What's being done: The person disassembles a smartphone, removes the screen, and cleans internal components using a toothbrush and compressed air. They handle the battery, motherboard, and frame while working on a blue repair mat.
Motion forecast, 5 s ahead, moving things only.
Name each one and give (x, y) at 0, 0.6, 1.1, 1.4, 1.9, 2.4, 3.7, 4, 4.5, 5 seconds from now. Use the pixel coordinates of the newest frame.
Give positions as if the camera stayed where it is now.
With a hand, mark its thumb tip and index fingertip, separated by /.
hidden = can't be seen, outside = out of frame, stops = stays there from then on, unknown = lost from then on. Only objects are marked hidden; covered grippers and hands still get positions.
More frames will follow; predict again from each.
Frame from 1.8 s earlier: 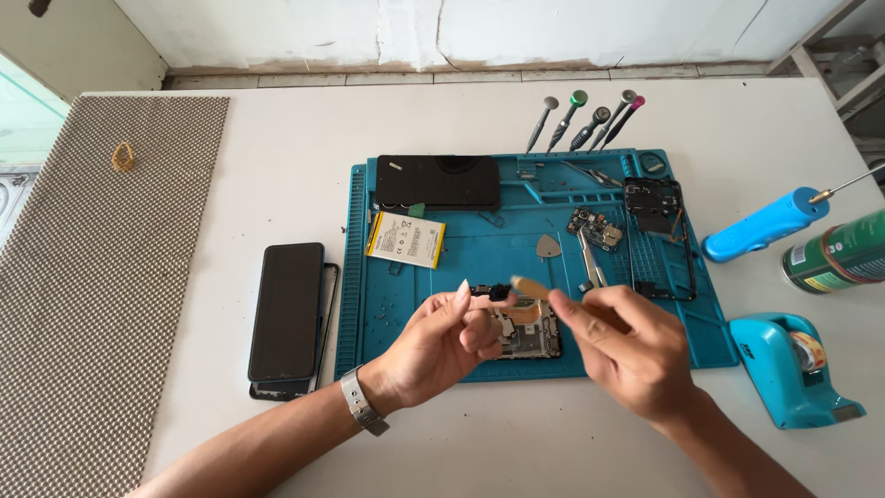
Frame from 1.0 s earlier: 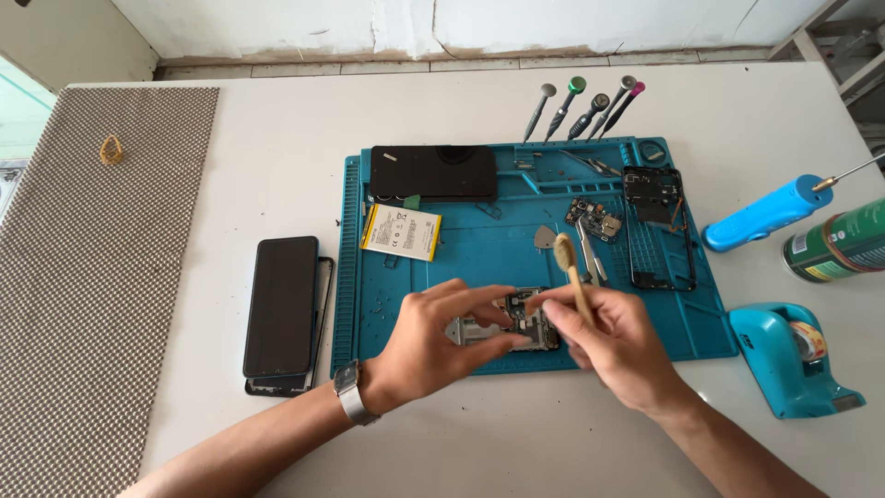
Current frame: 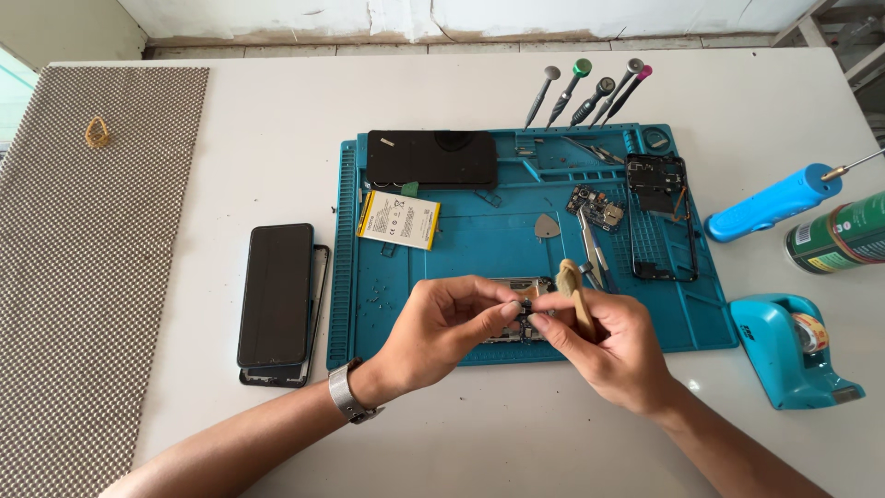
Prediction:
wooden toothbrush: (578, 300) (583, 312) (576, 318) (570, 299) (531, 305) (583, 246) (610, 263) stops
small charging port circuit board: (526, 317) (524, 319) (525, 323) (518, 305) (501, 278) (509, 297) (524, 330) (522, 329) (511, 305) (515, 303)
left hand: (506, 312)/(519, 303) (507, 311)/(519, 306) (511, 317)/(523, 311) (503, 308)/(509, 300) (487, 279)/(495, 276) (494, 294)/(499, 289) (507, 320)/(518, 313) (510, 323)/(519, 324) (498, 299)/(508, 299) (499, 298)/(510, 295)
right hand: (542, 322)/(536, 306) (541, 324)/(538, 311) (540, 322)/(538, 313) (549, 315)/(544, 285) (558, 306)/(534, 276) (590, 262)/(578, 238) (514, 364)/(530, 306) (512, 363)/(530, 302) (589, 319)/(591, 302) (576, 331)/(575, 313)

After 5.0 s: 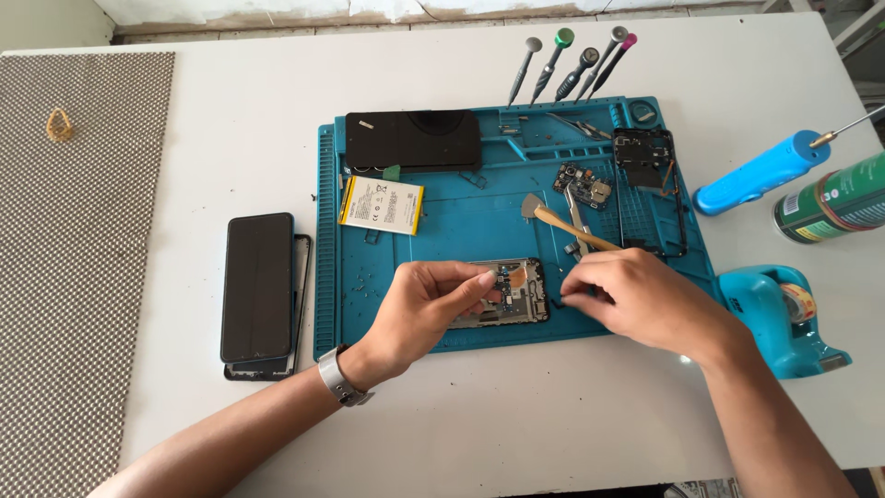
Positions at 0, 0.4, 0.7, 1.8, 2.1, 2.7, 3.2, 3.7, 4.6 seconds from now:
small charging port circuit board: (503, 286) (503, 289) (515, 303) (510, 303) (510, 298) (509, 294) stops
tiny black rubber gasket: (559, 303) (557, 288) (530, 297) (518, 292) (516, 286) (520, 277) (517, 276) (518, 274) (522, 280)
right hand: (567, 311)/(564, 293) (563, 302)/(560, 285) (539, 306)/(536, 291) (533, 307)/(522, 288) (529, 298)/(519, 283) (535, 286)/(524, 275) (530, 286)/(520, 275) (537, 279)/(519, 268) (531, 295)/(528, 270)

